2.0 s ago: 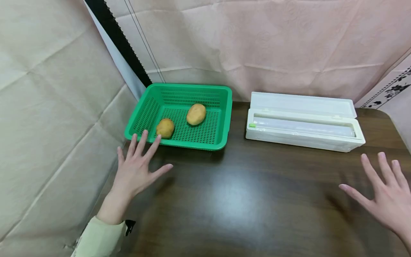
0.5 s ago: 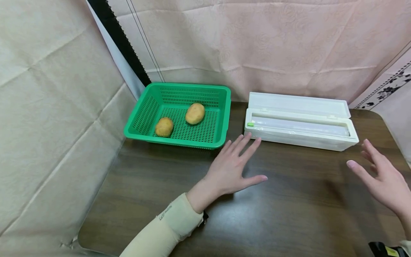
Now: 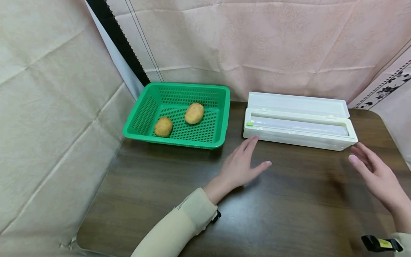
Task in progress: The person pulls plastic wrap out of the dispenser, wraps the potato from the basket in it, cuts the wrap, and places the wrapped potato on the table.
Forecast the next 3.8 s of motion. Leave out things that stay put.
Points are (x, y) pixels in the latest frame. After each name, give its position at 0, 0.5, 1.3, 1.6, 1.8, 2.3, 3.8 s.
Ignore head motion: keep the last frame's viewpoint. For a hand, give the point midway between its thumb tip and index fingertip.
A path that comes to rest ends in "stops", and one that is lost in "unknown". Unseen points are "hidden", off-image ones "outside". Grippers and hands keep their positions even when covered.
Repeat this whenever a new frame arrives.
clear plastic wrap sheet: (299, 131) (299, 131) (299, 131) (299, 131) (299, 132) (300, 135) (307, 114)
left hand: (263, 148) (259, 141) (255, 136) (255, 135) (254, 134) (254, 133) (262, 98)
right hand: (353, 151) (349, 149) (342, 149) (341, 149) (341, 149) (345, 146) (370, 112)

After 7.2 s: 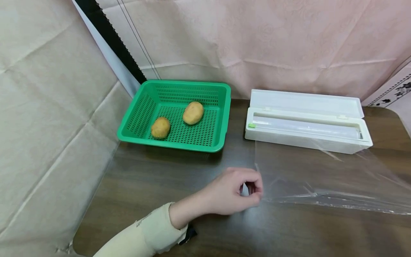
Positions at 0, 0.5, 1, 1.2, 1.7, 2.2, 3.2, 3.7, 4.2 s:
clear plastic wrap sheet: (324, 173) (317, 181) (306, 180) (305, 182) (303, 181) (301, 181) (297, 178) stops
left hand: (255, 197) (250, 208) (243, 209) (243, 210) (243, 210) (238, 206) (247, 185) (246, 167) (212, 128)

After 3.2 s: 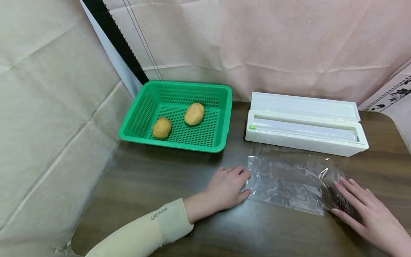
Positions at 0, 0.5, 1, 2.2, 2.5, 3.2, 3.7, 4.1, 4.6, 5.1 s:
yellow-brown potato: (162, 128) (162, 128) (162, 128) (162, 128) (162, 128) (162, 128) (162, 126) (165, 113) (191, 103) (236, 124)
left hand: (248, 185) (248, 167) (215, 128) (166, 114) (165, 117) (165, 122) (166, 121) (169, 110) (193, 103) (238, 125)

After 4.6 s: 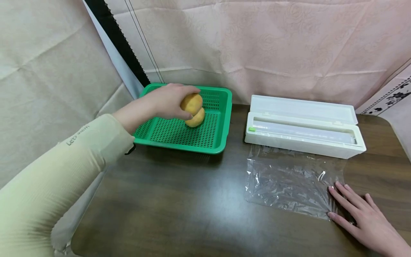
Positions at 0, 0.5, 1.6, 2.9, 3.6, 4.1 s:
yellow-brown potato: (191, 104) (236, 126) (306, 168) (302, 175) (297, 171) (297, 171)
left hand: (194, 105) (238, 126) (309, 168) (304, 174) (287, 180) (249, 200)

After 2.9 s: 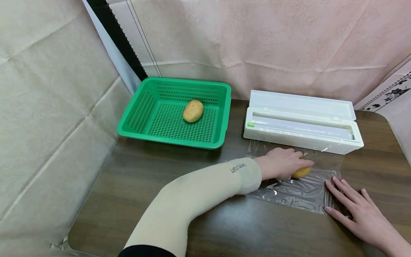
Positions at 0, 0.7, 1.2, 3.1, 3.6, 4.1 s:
clear plastic wrap sheet: (293, 184) (293, 184) (293, 184) (295, 179) (300, 170) (299, 166)
left hand: (302, 170) (285, 176) (247, 195) (246, 189) (251, 170) (250, 155)

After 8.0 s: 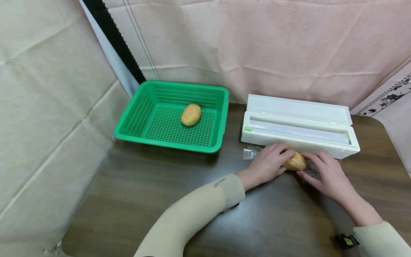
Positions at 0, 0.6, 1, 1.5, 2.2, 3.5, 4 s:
yellow-brown potato: (294, 161) (295, 159) (296, 157) (299, 156) (302, 153) (305, 146) (307, 144)
clear plastic wrap sheet: (294, 161) (295, 159) (296, 157) (299, 156) (302, 153) (305, 146) (307, 144)
left hand: (290, 162) (292, 159) (294, 155) (294, 157) (295, 150) (298, 144) (296, 135)
right hand: (300, 165) (300, 164) (299, 159) (299, 158) (302, 154) (305, 147) (307, 146)

